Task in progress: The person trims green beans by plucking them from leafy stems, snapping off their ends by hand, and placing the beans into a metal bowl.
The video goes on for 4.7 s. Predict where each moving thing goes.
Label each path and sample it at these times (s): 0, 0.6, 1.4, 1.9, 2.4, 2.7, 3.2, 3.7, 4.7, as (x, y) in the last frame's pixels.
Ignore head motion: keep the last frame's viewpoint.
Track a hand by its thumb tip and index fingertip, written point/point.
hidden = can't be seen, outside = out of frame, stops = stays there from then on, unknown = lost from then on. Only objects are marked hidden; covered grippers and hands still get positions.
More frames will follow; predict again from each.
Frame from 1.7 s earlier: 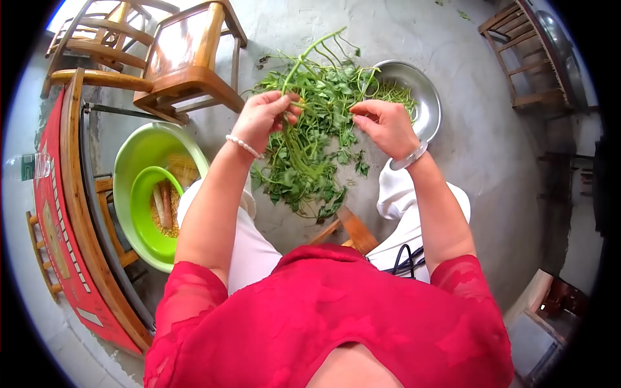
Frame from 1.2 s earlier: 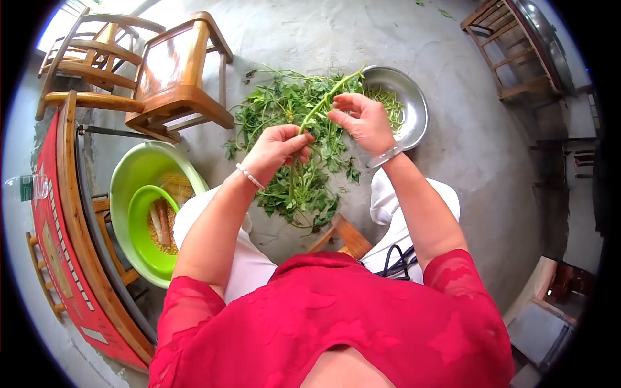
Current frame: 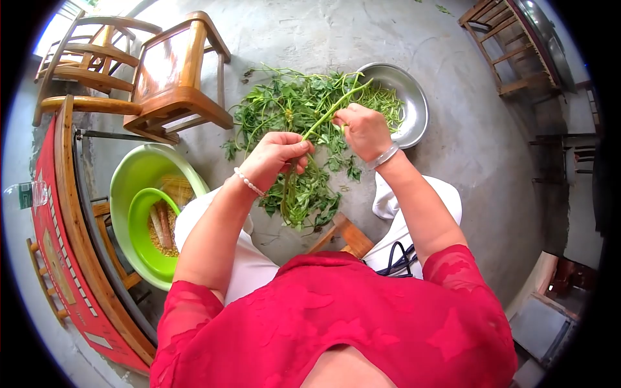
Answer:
long leafy green vine stem: (312, 129) (308, 122) (296, 118) (311, 122) (293, 108) (298, 113) (307, 125) (303, 136) (303, 128)
bunch of green bean-like stalks: (344, 127) (331, 127) (338, 122) (340, 131) (333, 128) (320, 145) (327, 137) (355, 110) (326, 136)
left hand: (307, 144)/(311, 151) (307, 133)/(313, 139) (298, 126)/(303, 133) (309, 130)/(314, 132) (292, 115)/(301, 115) (303, 120)/(307, 118) (307, 153)/(304, 148) (302, 149)/(307, 153) (300, 139)/(311, 133)
right hand: (342, 122)/(339, 121) (324, 120)/(318, 133) (319, 133)/(321, 126) (327, 125)/(327, 123) (314, 138)/(315, 134) (301, 153)/(304, 153) (310, 143)/(314, 145) (348, 109)/(354, 112) (311, 144)/(310, 142)

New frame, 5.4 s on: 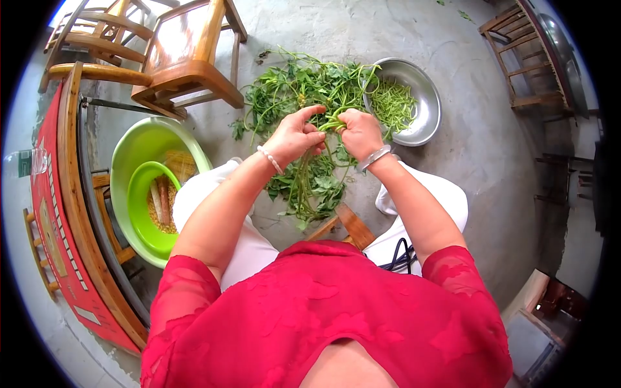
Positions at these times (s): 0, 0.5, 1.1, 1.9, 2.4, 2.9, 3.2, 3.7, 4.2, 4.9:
long leafy green vine stem: (318, 124) (309, 113) (306, 102) (319, 121) (310, 112) (313, 118) (315, 116) (325, 106) (311, 106) hidden
bunch of green bean-like stalks: (339, 124) (336, 125) (335, 130) (338, 126) (328, 127) (332, 127) (344, 111) (337, 120) (363, 98) (360, 112)
left hand: (324, 136)/(325, 111) (312, 116)/(312, 103) (304, 104)/(310, 98) (323, 130)/(322, 125) (314, 119)/(317, 115) (318, 133)/(318, 123) (315, 140)/(311, 127) (328, 129)/(330, 123) (303, 122)/(305, 123) (350, 149)/(334, 97)
right hand: (338, 124)/(337, 123) (321, 127)/(319, 136) (317, 133)/(310, 138) (322, 130)/(322, 137) (313, 138)/(316, 137) (334, 130)/(337, 128) (329, 113)/(332, 121) (327, 126)/(332, 121) (360, 101)/(362, 99) (359, 90)/(350, 94)

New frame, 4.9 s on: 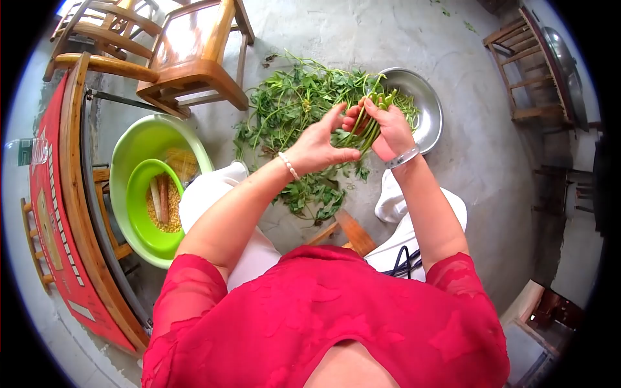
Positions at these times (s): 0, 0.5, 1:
bunch of green bean-like stalks: (369, 121) (341, 122) (316, 124)
left hand: (358, 157)/(343, 105) (349, 143)/(355, 147) (330, 137)/(328, 139)
right hand: (369, 99)/(360, 103) (353, 117)/(346, 123) (371, 108)/(367, 117)

